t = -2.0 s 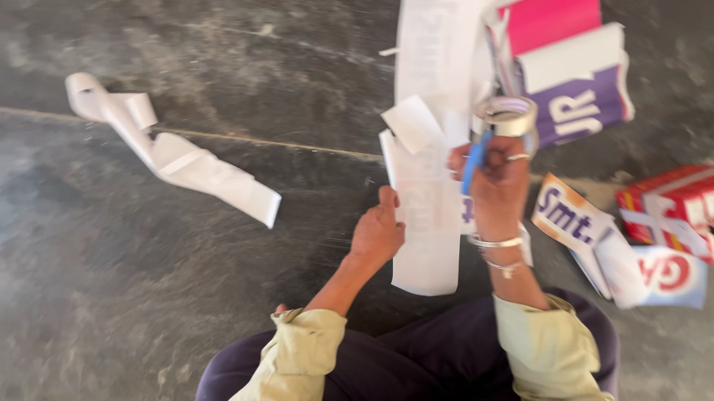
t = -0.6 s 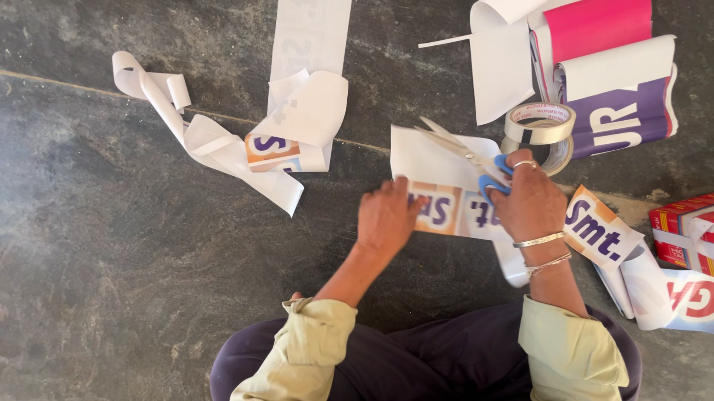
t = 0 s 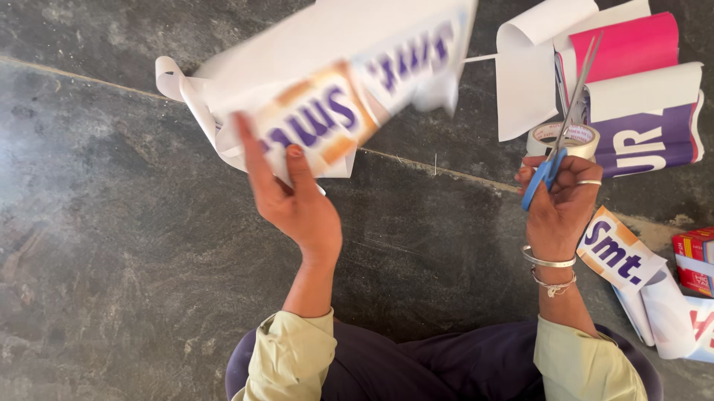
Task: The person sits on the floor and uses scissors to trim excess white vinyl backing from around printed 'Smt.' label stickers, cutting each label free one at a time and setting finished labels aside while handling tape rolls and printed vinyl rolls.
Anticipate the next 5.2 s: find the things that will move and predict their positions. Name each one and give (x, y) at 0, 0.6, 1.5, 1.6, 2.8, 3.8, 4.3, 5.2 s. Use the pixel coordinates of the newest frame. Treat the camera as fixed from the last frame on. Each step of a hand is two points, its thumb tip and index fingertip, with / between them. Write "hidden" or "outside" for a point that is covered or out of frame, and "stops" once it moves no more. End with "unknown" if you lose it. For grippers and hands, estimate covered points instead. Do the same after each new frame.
blue-handled scissors: (558, 145) (504, 155) (500, 165) (496, 168) (475, 173) (461, 164) (459, 168) (478, 235)
orange 'Smt.' vinyl label: (329, 106) (424, 113) (431, 128) (429, 128) (397, 112) (372, 126) (373, 120) (397, 163)
left hand: (292, 149)/(248, 122) (416, 179)/(417, 170) (412, 186)/(414, 182) (411, 186)/(414, 182) (376, 157)/(382, 153) (353, 154)/(339, 161) (375, 153)/(373, 160) (400, 191)/(398, 191)
right hand: (532, 169)/(557, 164) (494, 170)/(500, 170) (484, 177)/(495, 181) (482, 178)/(492, 183) (473, 191)/(484, 183) (456, 189)/(476, 175) (457, 191)/(476, 180) (481, 258)/(471, 254)

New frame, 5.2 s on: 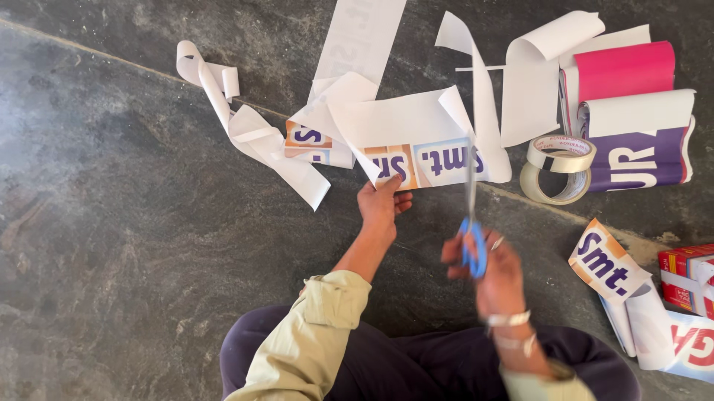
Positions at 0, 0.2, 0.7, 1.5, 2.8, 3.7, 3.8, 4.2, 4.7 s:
blue-handled scissors: (471, 217) (435, 238) (429, 206) stops
orange 'Smt.' vinyl label: (399, 145) (397, 135) (394, 131) (391, 136) (390, 133) (393, 132) (393, 132) (397, 134) (399, 136)
left hand: (400, 174)/(397, 176) (399, 161)/(398, 166) (404, 156)/(404, 161) (405, 157)/(404, 162) (404, 160)/(404, 163) (404, 160)/(405, 165) (404, 160)/(405, 165) (408, 162)/(409, 167) (409, 164)/(409, 169)
right hand: (472, 239)/(462, 236) (442, 250)/(430, 261) (433, 217)/(424, 226) stops

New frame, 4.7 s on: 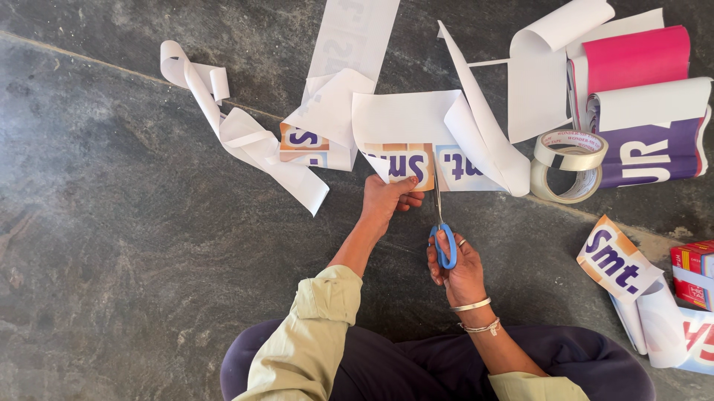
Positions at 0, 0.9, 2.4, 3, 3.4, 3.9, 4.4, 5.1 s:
blue-handled scissors: (440, 219) (437, 215) (457, 210) (465, 214) (462, 212) (454, 211) (445, 213) (453, 222)
orange 'Smt.' vinyl label: (404, 145) (403, 148) (420, 168) (427, 175) (424, 207) (423, 170) (399, 152) (425, 127)
left hand: (417, 176)/(416, 180) (417, 178)/(417, 182) (435, 203)/(433, 206) (440, 213)/(439, 215) (428, 242)/(426, 245) (395, 184)/(396, 182) (397, 179)/(376, 138) (405, 181)/(387, 122)
right hand: (442, 232)/(435, 242) (441, 226)/(430, 236) (461, 223)/(446, 230) (467, 228)/(457, 236) (464, 225)/(458, 234) (453, 224)/(449, 229) (446, 222)/(443, 234) (461, 247)/(446, 241)

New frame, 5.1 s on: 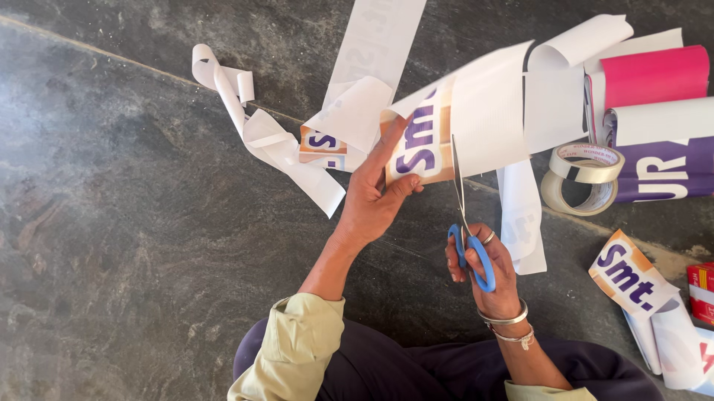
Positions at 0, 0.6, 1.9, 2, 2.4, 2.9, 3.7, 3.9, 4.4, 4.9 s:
blue-handled scissors: (464, 223) (471, 220) (473, 214) (472, 215) (473, 216) (471, 218) (472, 210) (480, 208) (480, 210) (485, 212)
orange 'Smt.' vinyl label: (441, 125) (447, 122) (456, 113) (455, 113) (454, 114) (448, 117) (446, 105) (460, 122) (458, 119) (464, 132)
left hand: (418, 178)/(403, 119) (426, 180)/(411, 119) (433, 172)/(416, 109) (432, 173)/(417, 109) (430, 171)/(413, 109) (426, 174)/(410, 111) (430, 166)/(409, 99) (444, 172)/(427, 105) (445, 177)/(426, 107) (453, 187)/(436, 117)
right hand: (471, 247)/(456, 242) (479, 245)/(461, 242) (480, 240)/(462, 237) (479, 240)/(462, 237) (478, 242)/(464, 239) (474, 244)/(464, 240) (475, 233)/(465, 232) (484, 232)/(471, 232) (483, 234)/(472, 235) (489, 235)/(477, 235)

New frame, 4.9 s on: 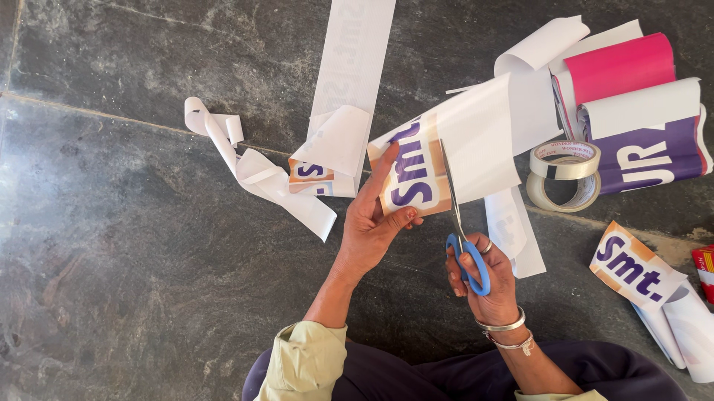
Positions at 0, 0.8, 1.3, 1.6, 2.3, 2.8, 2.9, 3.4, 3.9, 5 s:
blue-handled scissors: (460, 231) (465, 222) (471, 222) (470, 220) (481, 218) (483, 217) (484, 217) (487, 216) (487, 216) (540, 221)
orange 'Smt.' vinyl label: (422, 162) (425, 161) (430, 168) (428, 168) (442, 176) (446, 181) (445, 181) (450, 187) (450, 188) (474, 217)
left hand: (418, 213)/(394, 151) (428, 212)/(407, 150) (434, 218)/(415, 156) (435, 219)/(417, 157) (445, 225)/(431, 163) (448, 229)/(435, 167) (448, 229)/(435, 166) (454, 233)/(442, 170) (451, 234)/(440, 172) (467, 247)/(453, 245)
right hand: (465, 253)/(456, 254) (469, 246)/(458, 247) (474, 245)/(463, 247) (474, 244)/(463, 246) (482, 239)/(474, 240) (485, 238)/(475, 240) (483, 238)/(476, 241) (486, 238)/(480, 241) (487, 237)/(481, 240) (505, 234)/(511, 226)

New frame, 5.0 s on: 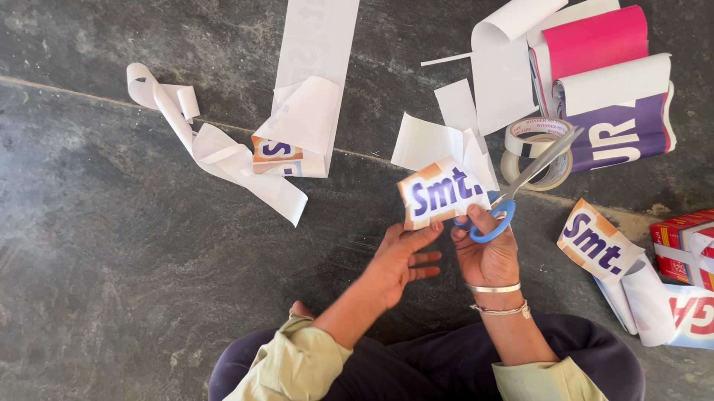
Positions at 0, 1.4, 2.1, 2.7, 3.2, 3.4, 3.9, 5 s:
blue-handled scissors: (511, 195) (416, 211) (388, 222) stops
orange 'Smt.' vinyl label: (443, 193) (295, 159) (289, 156) (301, 158) stops
left hand: (436, 225)/(422, 223) (331, 164)/(316, 151) (324, 160)/(320, 152) (333, 164)/(328, 157) stops
right hand: (476, 209)/(481, 200) (418, 229)/(413, 228) (393, 246)/(387, 240) stops

